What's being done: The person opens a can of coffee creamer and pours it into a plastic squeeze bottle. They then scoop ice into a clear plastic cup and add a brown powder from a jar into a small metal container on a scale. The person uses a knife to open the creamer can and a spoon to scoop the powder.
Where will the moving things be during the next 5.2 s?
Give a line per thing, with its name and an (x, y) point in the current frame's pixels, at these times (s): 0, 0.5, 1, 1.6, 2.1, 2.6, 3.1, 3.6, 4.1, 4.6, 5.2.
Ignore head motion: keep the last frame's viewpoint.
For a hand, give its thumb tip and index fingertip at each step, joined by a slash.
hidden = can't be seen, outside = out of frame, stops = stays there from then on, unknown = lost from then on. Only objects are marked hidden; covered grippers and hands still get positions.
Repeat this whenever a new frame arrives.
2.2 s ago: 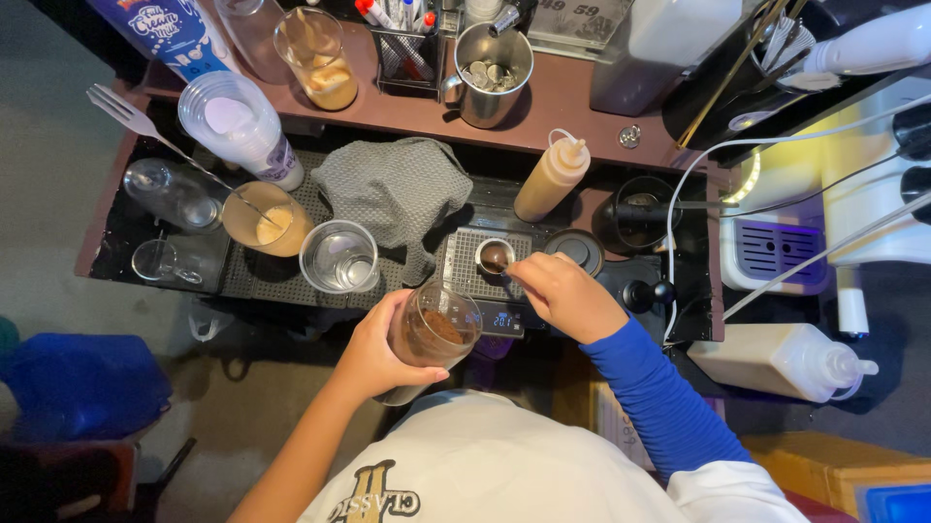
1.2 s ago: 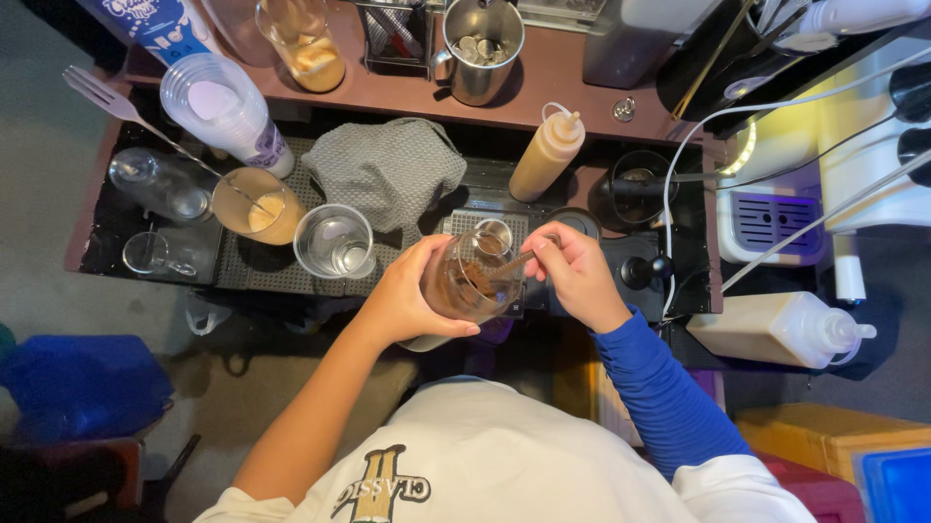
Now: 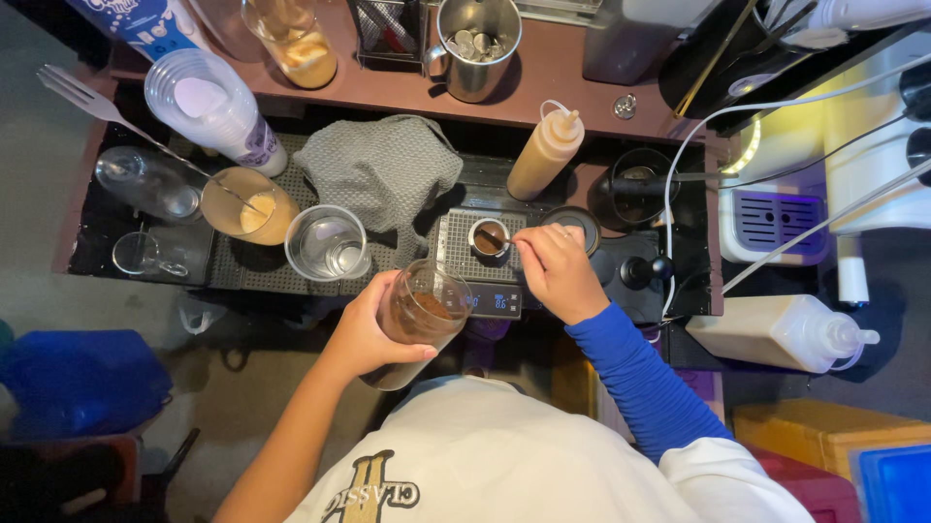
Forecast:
long-handled measuring spoon: (509, 241) (517, 238) (517, 236) (527, 229) (519, 234) (522, 233) (539, 232) (535, 236) (519, 239) (539, 230) (531, 241)
right hand: (520, 244)/(518, 241) (537, 235)/(533, 232) (537, 234)/(533, 231) (556, 222)/(552, 222) (539, 229)/(536, 228) (550, 226)/(548, 226) (593, 217)/(584, 221) (581, 227)/(573, 228) (541, 238)/(538, 235) (574, 224)/(569, 225) (571, 233)/(565, 234)

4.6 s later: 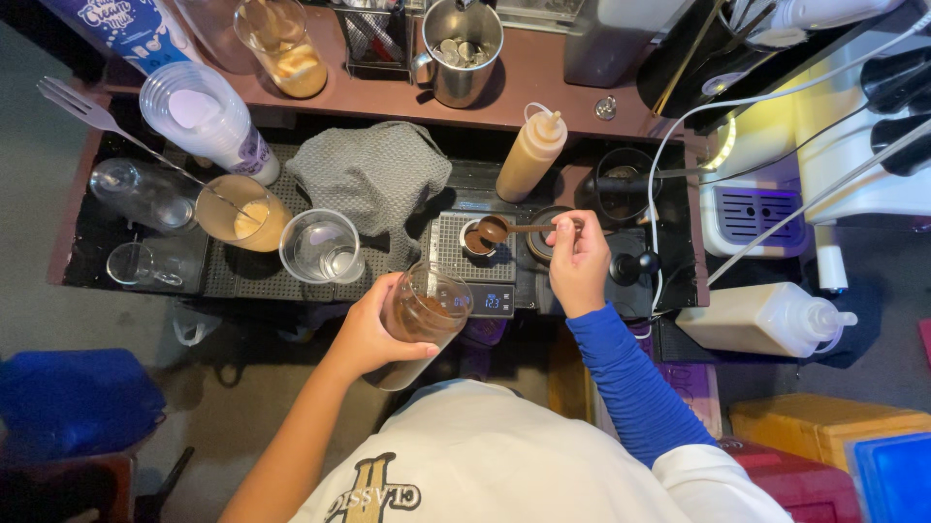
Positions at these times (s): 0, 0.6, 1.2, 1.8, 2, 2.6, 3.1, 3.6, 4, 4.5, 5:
glass jar of brown powder: (422, 320) (427, 319) (423, 321) (444, 338) (444, 334) (438, 328) (447, 317) (436, 322) (424, 366) (443, 376) (436, 381)
long-handled measuring spoon: (528, 228) (521, 239) (501, 250) (460, 340) (457, 344) hidden hidden hidden hidden hidden hidden
black round jar lid: (550, 235) (550, 235) (550, 235) (550, 235) (550, 235) (550, 235) (554, 232) (421, 344) (356, 337) (404, 359) (401, 364)
left hand: (433, 350)/(410, 278) (439, 351)/(415, 278) (433, 355)/(410, 282) (429, 395)/(448, 299) (433, 393)/(444, 290) (434, 380)/(439, 281) (441, 373)/(428, 278) (425, 383)/(415, 285) (389, 389)/(407, 313) (411, 400)/(436, 332) (404, 401)/(432, 339)
right hand: (561, 221)/(556, 222) (559, 230)/(553, 231) (519, 259)/(517, 256) (481, 360)/(452, 345) (481, 353)/(466, 342) (468, 361)/(452, 345) (531, 258)/(585, 213) (457, 373)/(407, 278) (354, 339)/(332, 310) (405, 355)/(385, 328) (418, 337)/(404, 322)

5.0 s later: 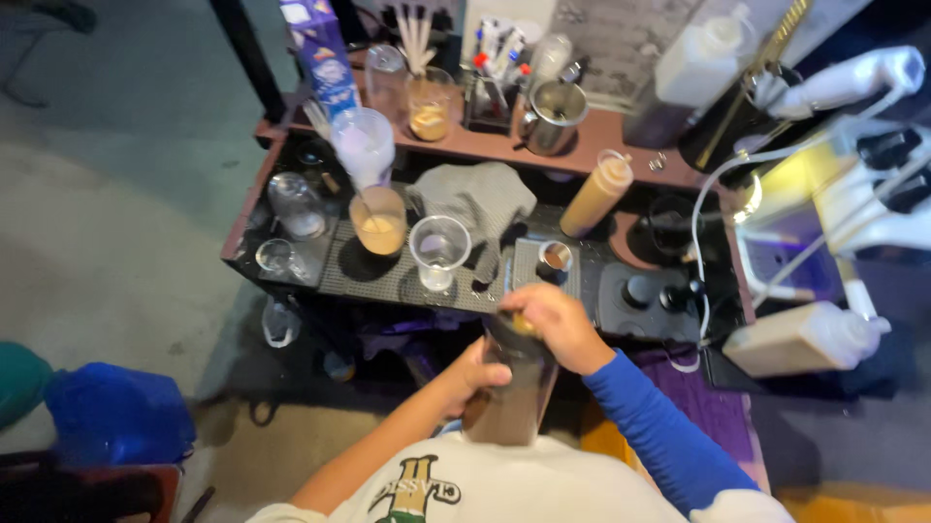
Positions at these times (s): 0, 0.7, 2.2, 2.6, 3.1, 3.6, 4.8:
glass jar of brown powder: (512, 385) (570, 304) (605, 106) stops
black round jar lid: (519, 328) (618, 253) (646, 55) (646, 55) hidden hidden hidden
white-handled portafilter: (858, 298) (858, 298) (858, 298) (858, 298) (837, 297) (927, 282) (808, 283)
left hand: (507, 375)/(520, 336) (590, 333)/(576, 245) (514, 370)/(512, 377) (881, 291)/(895, 265) (904, 269)/(913, 246) (854, 271)/(854, 255) (859, 252)/(849, 201)
right hand: (527, 314)/(513, 304) (598, 299)/(616, 235) outside (893, 302)/(882, 301) (825, 293)/(828, 295) (816, 362)/(841, 318) (793, 256)/(777, 264)

